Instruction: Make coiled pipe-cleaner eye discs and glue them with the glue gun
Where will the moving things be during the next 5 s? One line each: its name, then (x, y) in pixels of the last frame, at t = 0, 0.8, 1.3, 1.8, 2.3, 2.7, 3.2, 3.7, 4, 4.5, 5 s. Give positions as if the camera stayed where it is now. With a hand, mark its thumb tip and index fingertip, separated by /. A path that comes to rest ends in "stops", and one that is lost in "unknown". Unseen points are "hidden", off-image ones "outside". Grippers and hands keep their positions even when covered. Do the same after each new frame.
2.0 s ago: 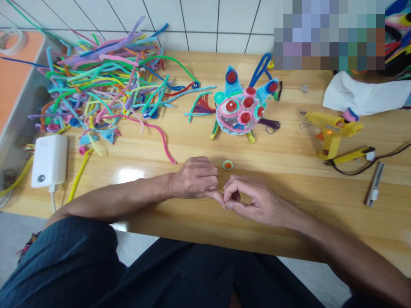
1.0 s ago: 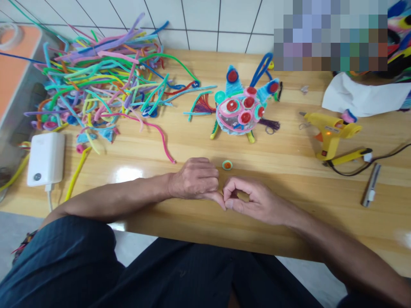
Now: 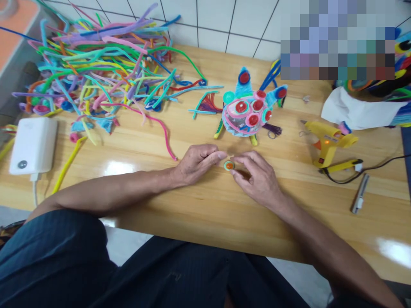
left hand: (227, 154)/(210, 167) (223, 161)/(227, 164) (225, 166)/(229, 165) (229, 170)/(234, 159) (227, 167)/(229, 164) (226, 166)/(231, 161) (224, 166)/(228, 161) (226, 166)/(227, 163) stops
right hand: (234, 170)/(228, 163) (231, 167)/(226, 170) (250, 161)/(245, 162) (240, 165)/(244, 171) (237, 166)/(237, 165) (236, 167)/(237, 165) (237, 167)/(234, 166) stops

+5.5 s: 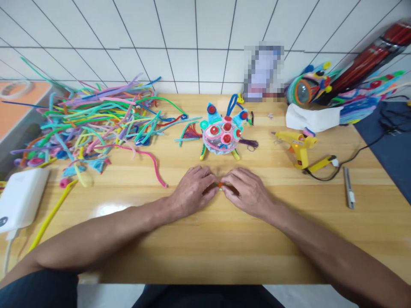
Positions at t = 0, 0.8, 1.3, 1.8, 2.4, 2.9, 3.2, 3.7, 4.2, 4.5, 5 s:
left hand: (216, 187)/(217, 186) (218, 187)/(217, 186) (217, 187)/(217, 186) (217, 187)/(219, 186) (216, 195)/(219, 193) (218, 198)/(224, 193) (218, 198)/(221, 195) (216, 199)/(222, 189) stops

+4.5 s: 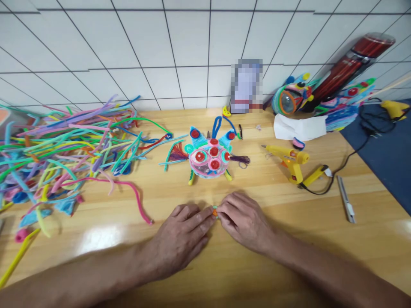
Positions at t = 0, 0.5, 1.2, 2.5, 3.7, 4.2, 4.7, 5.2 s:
orange and green coiled eye disc: (215, 213) (215, 213) (216, 212) (231, 201) (220, 211) stops
left hand: (208, 233)/(216, 218) (209, 232)/(216, 218) (208, 233)/(216, 217) (198, 218)/(203, 221) (198, 221)/(197, 227) (157, 188)/(159, 200) (161, 166)/(164, 164) (168, 158)/(164, 160)
right hand: (221, 210)/(221, 218) (222, 210)/(221, 218) (222, 210)/(221, 217) (227, 209)/(229, 205) (225, 219)/(219, 213) (251, 202)/(244, 199) (244, 206)/(240, 205) (242, 206)/(239, 204)

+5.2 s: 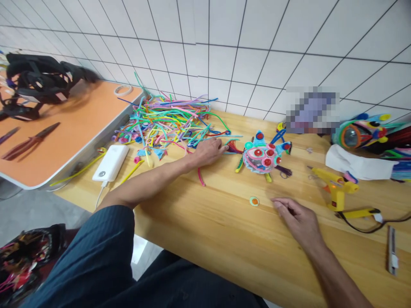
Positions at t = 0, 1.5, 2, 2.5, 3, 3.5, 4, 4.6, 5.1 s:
short teal pipe cleaner: (230, 152) (241, 135) (246, 181) (251, 190) (250, 197) (245, 205) (249, 200) (247, 203) (246, 204)
left hand: (226, 147)/(220, 148) (229, 146)/(225, 150) (229, 172)/(229, 174) (236, 180)/(235, 179) (243, 198)/(242, 197) (237, 205)/(239, 208) (247, 201)/(240, 203) (246, 203)/(239, 205) (241, 202)/(240, 206)
right hand: (276, 203)/(272, 203) (240, 184)/(237, 172) (254, 187)/(251, 188) (260, 195)/(255, 196) (255, 200)/(252, 200) (248, 204)/(247, 207) (254, 202)/(252, 206) (251, 204)/(251, 209) (251, 205)/(250, 209)

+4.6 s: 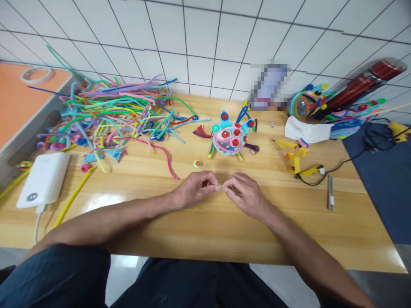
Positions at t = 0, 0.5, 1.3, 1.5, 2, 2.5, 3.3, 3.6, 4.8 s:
short teal pipe cleaner: (221, 187) (221, 187) (221, 187) (220, 191) (229, 201) (220, 188) (232, 200) (233, 201) (234, 207)
right hand: (225, 187)/(226, 191) (226, 187)/(225, 191) (226, 188)/(226, 193) (225, 190)/(225, 195) (220, 187)/(224, 192) (225, 189)/(225, 194) (220, 191)/(227, 194) (221, 192)/(226, 197) (219, 194)/(227, 198)

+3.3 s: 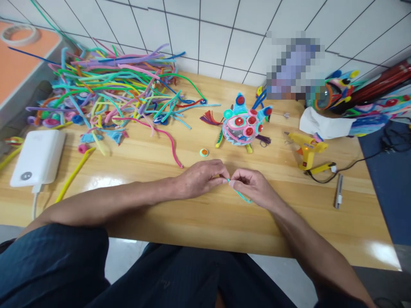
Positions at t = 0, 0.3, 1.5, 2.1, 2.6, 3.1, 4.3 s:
short teal pipe cleaner: (240, 193) (241, 194) (242, 200) (246, 201) (233, 193) (239, 198) (246, 199)
left hand: (227, 180)/(228, 180) (225, 182)/(225, 182) (227, 183)/(224, 185) (232, 189)/(227, 188) (231, 174)/(224, 178) (233, 182)/(226, 184) (232, 187)/(228, 187)

